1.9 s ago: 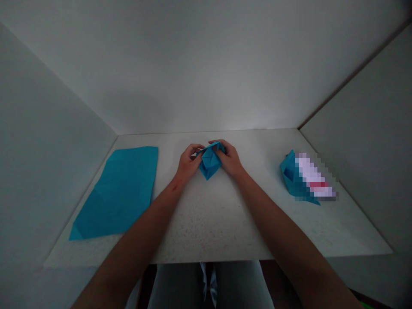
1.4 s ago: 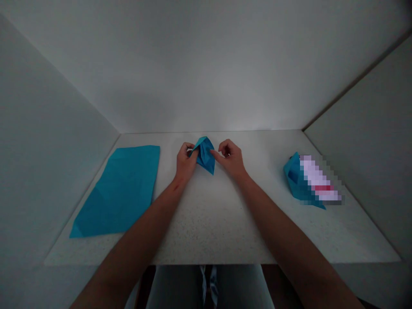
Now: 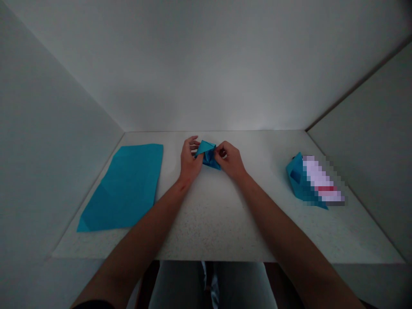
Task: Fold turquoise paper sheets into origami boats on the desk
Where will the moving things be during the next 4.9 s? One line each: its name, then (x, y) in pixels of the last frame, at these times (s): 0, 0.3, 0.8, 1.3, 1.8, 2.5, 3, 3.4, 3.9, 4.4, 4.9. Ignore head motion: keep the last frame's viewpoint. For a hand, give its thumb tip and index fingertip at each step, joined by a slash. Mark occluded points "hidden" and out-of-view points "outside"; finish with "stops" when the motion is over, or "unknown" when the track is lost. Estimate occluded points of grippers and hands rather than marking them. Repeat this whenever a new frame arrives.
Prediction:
turquoise origami paper: (208, 154) (210, 157) (215, 152) (209, 147) (209, 152) (217, 156) (211, 151) (212, 153) (211, 152) (218, 148) (220, 151)
left hand: (203, 148)/(200, 139) (207, 150)/(208, 143) (210, 154)/(205, 139) (201, 145)/(201, 139) (204, 148)/(210, 139) (216, 158)/(215, 143) (208, 148)/(208, 140) (204, 147)/(209, 139) (202, 145)/(205, 140) (211, 150)/(212, 143) (211, 155)/(212, 144)
right hand: (214, 153)/(217, 154) (210, 154)/(214, 154) (222, 142)/(220, 148) (218, 148)/(218, 151) (212, 155)/(212, 156) (221, 146)/(222, 152) (204, 167)/(210, 140) (204, 161)/(209, 146) (213, 154)/(214, 146) (214, 145)/(217, 145) (225, 137)/(226, 142)

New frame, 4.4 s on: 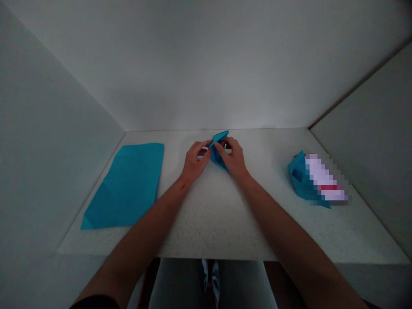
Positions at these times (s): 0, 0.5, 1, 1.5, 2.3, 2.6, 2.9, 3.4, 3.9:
turquoise origami paper: (218, 147) (221, 150) (218, 148) (219, 148) (221, 143) (219, 138) (222, 136) (218, 140) (219, 145)
left hand: (211, 149)/(213, 141) (211, 153)/(213, 143) (207, 150)/(205, 141) (207, 152)/(207, 142) (220, 161)/(204, 132) (208, 152)/(202, 132) (207, 149)/(207, 135) (209, 148)/(211, 138) (223, 162)/(212, 137)
right hand: (215, 144)/(218, 144) (226, 136)/(226, 141) (216, 148)/(223, 144) (220, 141)/(222, 141) (232, 138)/(230, 138) (236, 135)/(230, 136) (242, 134)/(236, 137) (219, 141)/(221, 139) (224, 136)/(222, 144)

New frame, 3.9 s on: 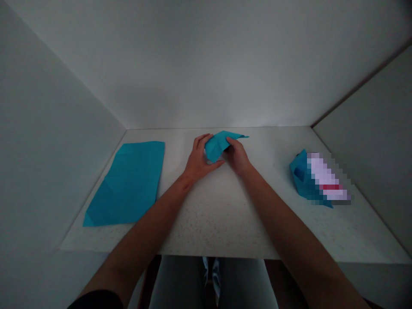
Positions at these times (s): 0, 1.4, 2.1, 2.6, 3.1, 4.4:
turquoise origami paper: (220, 143) (218, 141) (225, 140) (219, 140) (230, 153) (208, 145)
left hand: (224, 160)/(214, 136) (198, 138)/(204, 141) (209, 144)/(215, 143) (223, 158)/(211, 133) (215, 149)/(213, 138) (188, 137)/(190, 135)
right hand: (226, 135)/(223, 143) (215, 148)/(215, 138) (211, 151)/(209, 142) (221, 142)/(219, 140) (237, 134)/(229, 134) (226, 147)/(225, 134)

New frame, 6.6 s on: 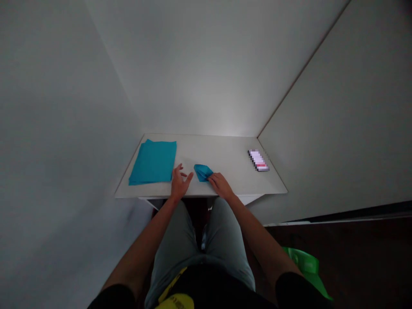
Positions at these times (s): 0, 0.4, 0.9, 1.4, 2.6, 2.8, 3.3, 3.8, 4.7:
turquoise origami paper: (203, 173) (205, 174) (205, 173) (203, 174) (200, 171) (195, 174) (200, 187) (215, 186) (223, 203)
left hand: (191, 173)/(183, 164) (198, 174)/(196, 164) (192, 173)/(195, 172) (191, 175)/(194, 168) (191, 163)/(191, 164) (190, 163)/(189, 165) (200, 171)/(196, 170) (212, 195)/(211, 181) (232, 225)/(232, 207)
right hand: (208, 180)/(207, 181) (207, 184)/(205, 181) (213, 179)/(212, 170) (212, 179)/(209, 171) (208, 179)/(207, 173) (208, 178)/(207, 176) (207, 191)/(208, 188) (224, 183)/(226, 185) (229, 203)/(228, 194)

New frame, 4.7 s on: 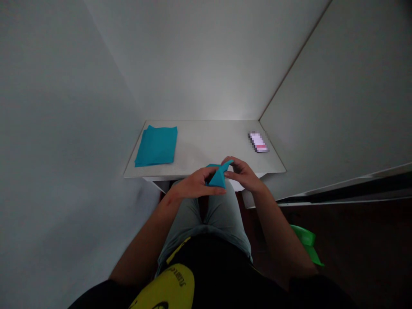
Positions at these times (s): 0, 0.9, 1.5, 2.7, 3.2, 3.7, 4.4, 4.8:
turquoise origami paper: (218, 175) (218, 164) (212, 172) (216, 168) (220, 177) (220, 182) (214, 174) (214, 178)
left hand: (226, 192)/(227, 179) (209, 160)/(204, 153) (207, 151)/(203, 152) unknown
right hand: (224, 174)/(224, 169) (233, 181)/(223, 185) (222, 191)/(216, 195) (238, 191)/(237, 188) (268, 189)/(224, 174) (223, 179)/(222, 173) (230, 174)/(219, 169) (226, 178)/(228, 155)

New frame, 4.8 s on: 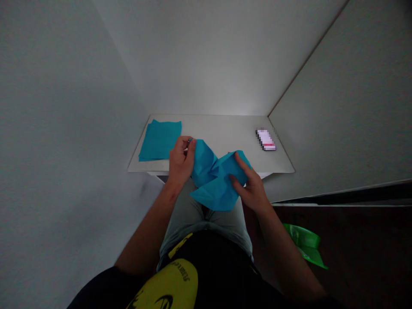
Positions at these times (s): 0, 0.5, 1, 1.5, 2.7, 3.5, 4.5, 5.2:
turquoise origami paper: (218, 177) (218, 176) (229, 168) (215, 151) stops
left hand: (197, 138)/(194, 143) (180, 132)/(178, 137) (198, 159)/(196, 162) (189, 146)/(189, 148) (216, 160)/(214, 148) (206, 154)/(198, 141) unknown
right hand: (230, 178)/(234, 154) (247, 176)/(254, 148) (253, 165)/(261, 140) (231, 161)/(236, 149) (212, 151)/(212, 145) (215, 144)/(222, 137) (221, 148)/(227, 139) (220, 149)/(227, 139)

